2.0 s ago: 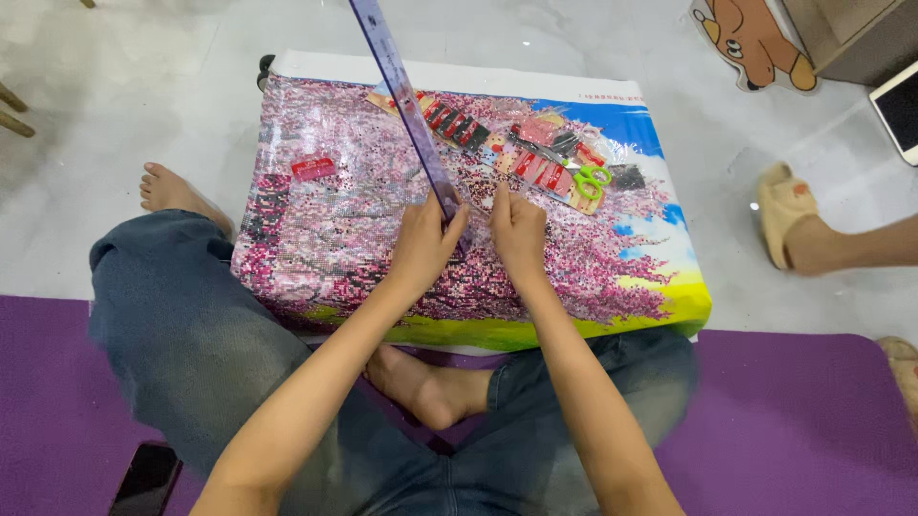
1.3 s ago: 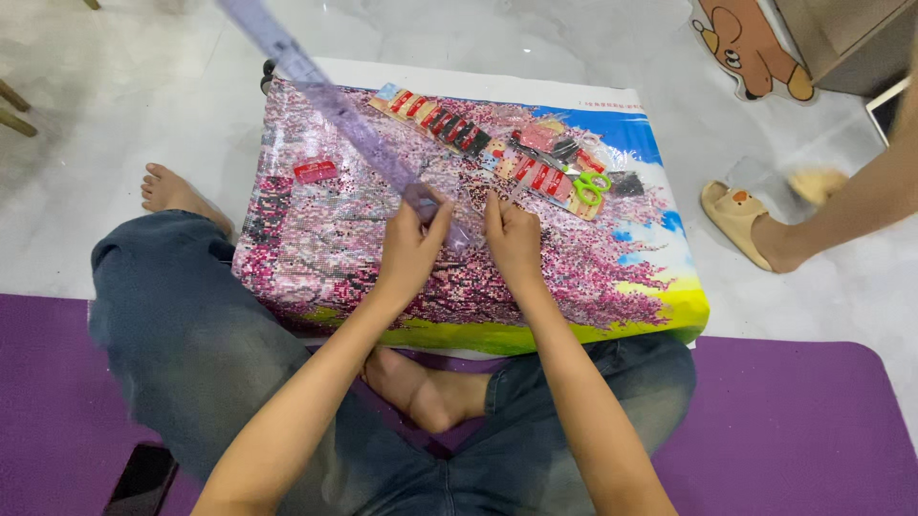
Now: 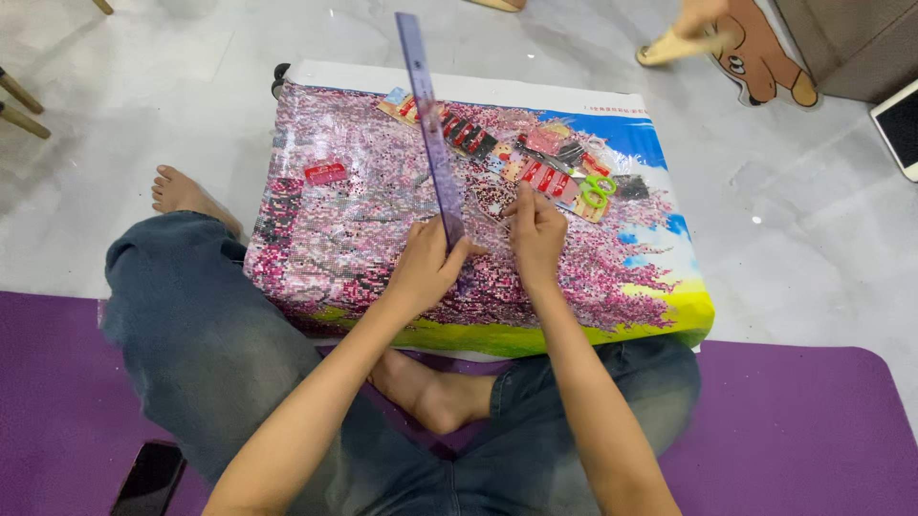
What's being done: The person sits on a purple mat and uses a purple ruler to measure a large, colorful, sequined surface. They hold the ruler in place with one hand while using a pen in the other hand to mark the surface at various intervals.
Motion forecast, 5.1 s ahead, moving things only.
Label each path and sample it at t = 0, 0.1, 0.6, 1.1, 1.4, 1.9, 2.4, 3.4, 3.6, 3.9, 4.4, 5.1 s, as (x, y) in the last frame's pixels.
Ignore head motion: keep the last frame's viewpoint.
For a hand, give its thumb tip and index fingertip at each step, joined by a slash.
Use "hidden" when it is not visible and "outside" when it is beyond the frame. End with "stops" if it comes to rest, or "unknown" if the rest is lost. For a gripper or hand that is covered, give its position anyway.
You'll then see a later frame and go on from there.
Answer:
translucent purple ruler: (435, 149) (414, 153) (407, 162) (414, 162) (420, 157) (417, 155) (395, 160) (401, 160) (401, 159) (402, 160) (423, 156) (411, 160)
thin white pen: hidden hidden (513, 295) (523, 294) (541, 280) (535, 263) hidden hidden hidden hidden hidden hidden
left hand: (474, 244)/(466, 247) (459, 235)/(458, 243) (458, 227)/(458, 236) (462, 231)/(461, 240) (473, 235)/(464, 242) (467, 234)/(462, 243) (457, 223)/(458, 229) (450, 226)/(453, 227) (452, 226)/(452, 227) (453, 226)/(453, 228) (473, 236)/(469, 236) (462, 232)/(462, 235)
right hand: (525, 186)/(503, 212) (504, 200)/(493, 207) (494, 252)/(486, 240) (510, 246)/(497, 237) (519, 237)/(515, 216) (513, 221)/(492, 213) (504, 201)/(500, 238) (498, 205)/(498, 237) (498, 205)/(498, 238) (497, 207)/(496, 239) (513, 197)/(501, 234) (503, 201)/(498, 238)

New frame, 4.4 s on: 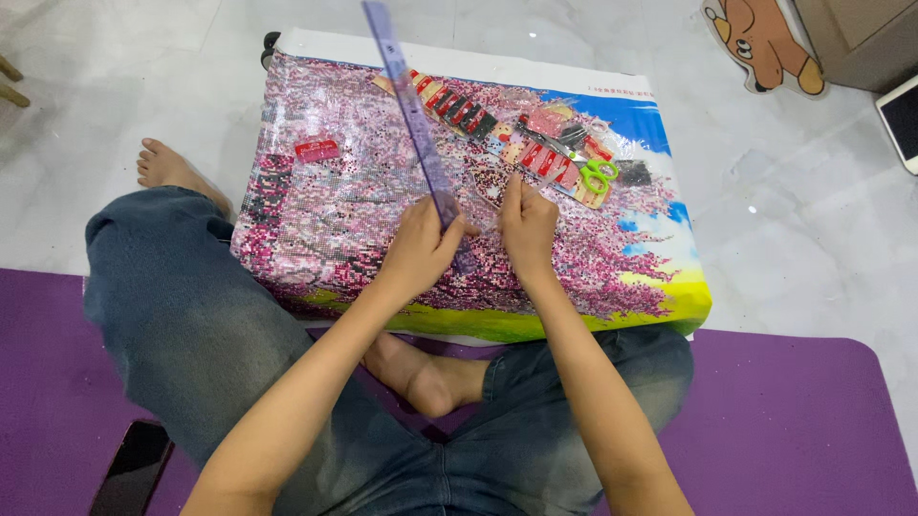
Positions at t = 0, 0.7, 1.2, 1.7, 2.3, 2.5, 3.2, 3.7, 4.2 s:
right hand: (512, 180)/(498, 217) (501, 183)/(495, 222) (496, 190)/(499, 224) (487, 196)/(491, 227) (500, 191)/(502, 223) (505, 200)/(500, 236) (501, 205)/(503, 238) (501, 200)/(495, 234) (511, 189)/(501, 226)

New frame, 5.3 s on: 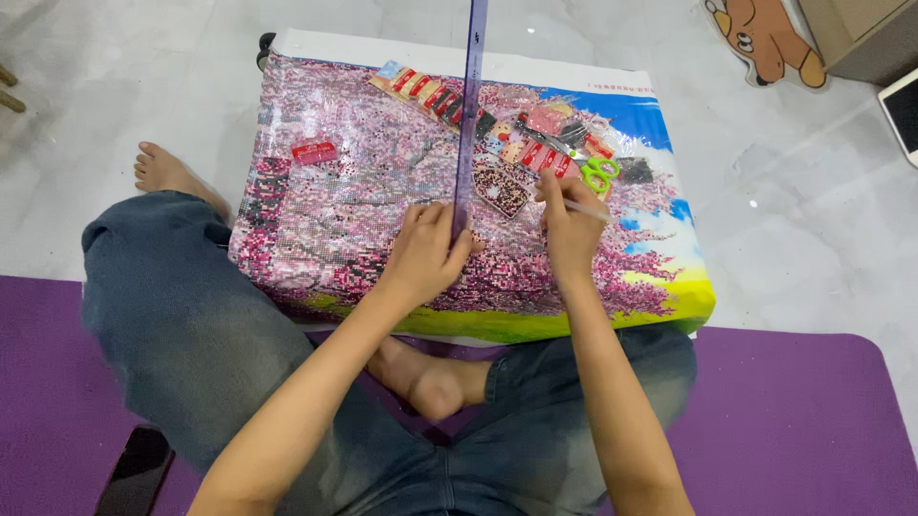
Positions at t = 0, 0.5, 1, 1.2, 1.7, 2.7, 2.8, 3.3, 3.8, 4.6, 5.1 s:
translucent purple ruler: (469, 122) (337, 118) (338, 118) (336, 117) (336, 119) (357, 123) (363, 117) (382, 114) stops
thin white pen: (577, 206) (544, 141) (542, 142) (540, 142) (537, 145) (556, 174) (556, 188) hidden hidden hidden (530, 240)
left hand: (474, 236)/(464, 222) (405, 178)/(417, 180) (402, 176)/(411, 175) (401, 176)/(410, 176) (399, 175)/(410, 176) (427, 192)/(435, 193) (440, 202)/(445, 201) (459, 215)/(455, 205) stops
right hand: (542, 172)/(536, 193) (509, 133)/(514, 177) (489, 142)/(503, 175) (496, 139)/(507, 176) (511, 138)/(513, 175) (544, 145)/(526, 184) (533, 167)/(517, 205) (509, 197)/(500, 233) (511, 200)/(501, 235) (514, 210)/(505, 245) (509, 214)/(503, 253)

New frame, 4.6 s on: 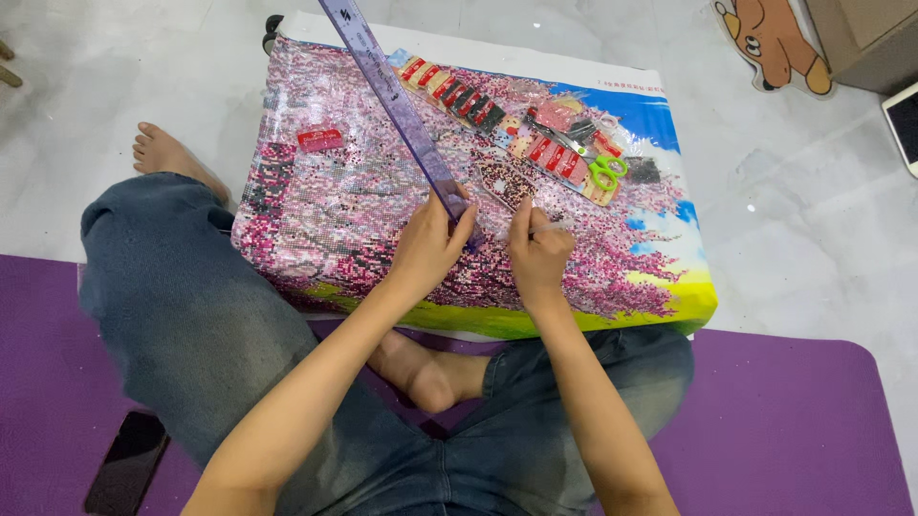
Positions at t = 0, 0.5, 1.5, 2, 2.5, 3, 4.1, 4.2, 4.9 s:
translucent purple ruler: (397, 105) (396, 105) (394, 107) (395, 106) (408, 114) (457, 105) (382, 112) stops
thin white pen: hidden (538, 237) (547, 268) (541, 265) (575, 219) (581, 222) (527, 227) (526, 230) (527, 239)
left hand: (471, 214)/(462, 202) (471, 212)/(462, 199) (472, 212)/(463, 200) (470, 212)/(461, 199) (483, 217)/(472, 207) (496, 232)/(477, 228) (462, 196)/(459, 191) stops
right hand: (523, 206)/(512, 241) (518, 210)/(510, 249) (521, 226)/(512, 260) (519, 225)/(515, 264) (549, 190)/(540, 209) (566, 192)/(548, 212) (489, 231)/(496, 224) (489, 233)/(498, 225) (487, 232)/(498, 233)

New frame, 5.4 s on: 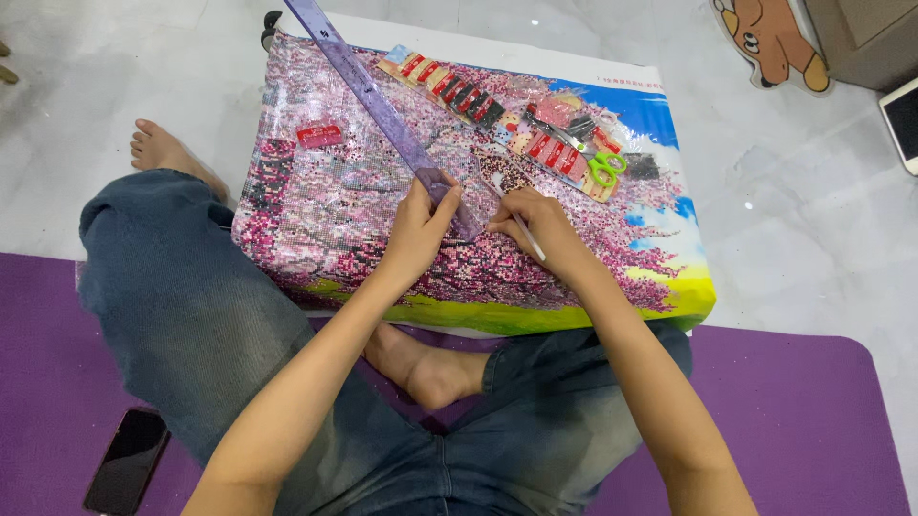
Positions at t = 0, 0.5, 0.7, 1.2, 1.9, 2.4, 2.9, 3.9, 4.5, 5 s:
translucent purple ruler: (383, 109) (381, 111) (379, 109) (379, 111) (380, 112) (441, 119) (448, 124) (429, 127) stops
thin white pen: (526, 234) (523, 238) (521, 241) (523, 236) (527, 245) (588, 230) (568, 217) (534, 196) (528, 197) (525, 197)
left hand: (458, 189)/(458, 187) (456, 190)/(455, 188) (454, 189)/(455, 188) (457, 188)/(455, 187) (452, 190)/(452, 191) (480, 222)/(471, 222) (476, 221)/(470, 215) (467, 210)/(466, 214) stops
right hand: (487, 228)/(497, 227) (488, 229)/(497, 231) (491, 230)/(500, 232) (489, 230)/(496, 228) (490, 224)/(495, 232) (571, 187)/(537, 180) (508, 186)/(510, 219) (500, 197)/(507, 230) stops

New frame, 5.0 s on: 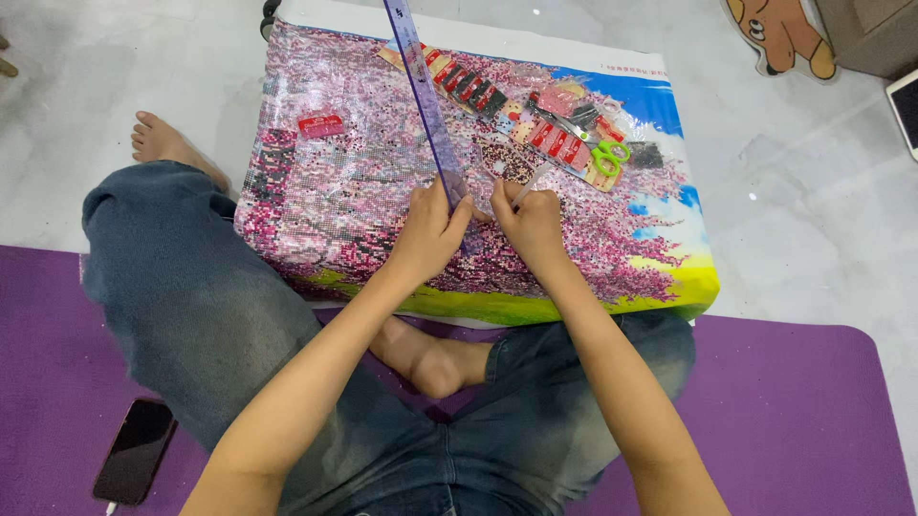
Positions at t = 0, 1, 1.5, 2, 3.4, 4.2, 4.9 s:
translucent purple ruler: (429, 109) (454, 110) (382, 104) (376, 123) (468, 111) (432, 92) (367, 106)
thin white pen: (528, 185) (584, 183) (551, 215) (539, 239) (536, 207) (536, 210) (526, 207)
left hand: (467, 201)/(465, 204) (484, 213)/(477, 209) (441, 174)/(445, 174) (427, 173)/(433, 178) (478, 213)/(474, 214) (490, 197)/(481, 192) (457, 176)/(456, 173)
right hand: (498, 187)/(504, 219) (552, 159)/(534, 192) (505, 199)/(505, 202) (499, 217)/(502, 223) (501, 225)/(503, 220) (501, 226)/(504, 219) (493, 231)/(499, 219)

